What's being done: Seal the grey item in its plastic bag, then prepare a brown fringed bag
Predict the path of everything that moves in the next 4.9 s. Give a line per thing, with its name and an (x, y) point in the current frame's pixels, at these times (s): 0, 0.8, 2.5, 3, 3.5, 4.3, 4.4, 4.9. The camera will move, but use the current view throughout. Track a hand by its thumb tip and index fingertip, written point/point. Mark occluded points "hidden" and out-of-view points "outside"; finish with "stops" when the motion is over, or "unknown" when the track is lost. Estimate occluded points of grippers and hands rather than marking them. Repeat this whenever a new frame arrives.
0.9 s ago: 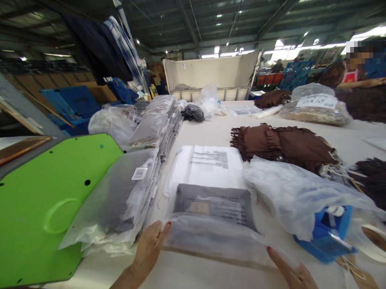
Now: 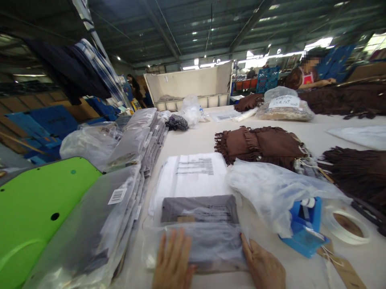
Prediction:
left hand: (189, 259)/(187, 237) (210, 251)/(215, 229) (210, 252)/(215, 230) (210, 256)/(215, 229) unknown
right hand: (261, 255)/(241, 237) (271, 245)/(272, 254) (283, 267)/(281, 271) (238, 220)/(238, 230) (228, 215)/(230, 222) (225, 221)/(232, 225) (225, 223)/(231, 225) (232, 217)/(231, 222)

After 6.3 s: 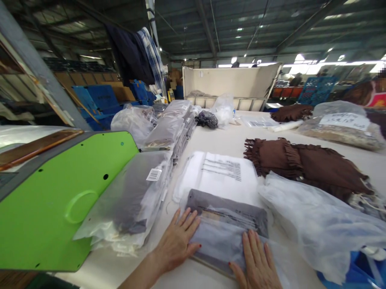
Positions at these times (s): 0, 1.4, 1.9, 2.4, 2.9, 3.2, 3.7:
grey item in frosted plastic bag: (223, 233) (219, 231) (223, 234) (214, 235) (210, 229) (213, 230) (215, 231)
left hand: (199, 244)/(203, 222) (190, 230)/(197, 217) (192, 232)/(198, 216) (194, 236)/(193, 211) (194, 237)/(192, 210) (193, 237)/(193, 213) (194, 236)/(196, 227)
right hand: (232, 263)/(245, 238) outside outside (213, 229)/(218, 238) (196, 216)/(199, 219) (198, 216)/(199, 214) (202, 208)/(205, 201)

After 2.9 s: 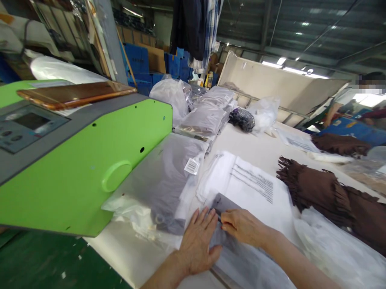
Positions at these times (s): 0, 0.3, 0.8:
left hand: (218, 250)/(218, 217) (216, 249)/(219, 220) (217, 248)/(219, 237)
right hand: (224, 227)/(227, 232) (223, 226)/(224, 224) (230, 219)/(233, 212)

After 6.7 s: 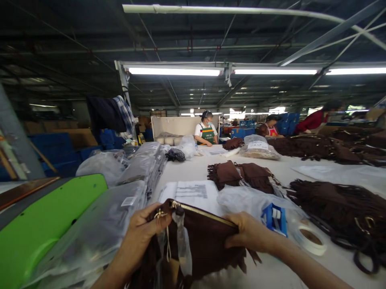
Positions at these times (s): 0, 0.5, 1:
brown fringed bag: (196, 245) (197, 206) (208, 232)
left hand: (174, 216)/(175, 210) (165, 202)/(168, 200) (173, 227)/(178, 222)
right hand: (227, 245)/(222, 232) (223, 202)/(227, 204) (224, 215)/(230, 215)

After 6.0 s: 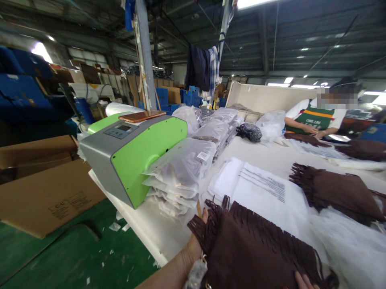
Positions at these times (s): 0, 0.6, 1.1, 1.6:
brown fringed bag: hidden (271, 260) (266, 270) (278, 253)

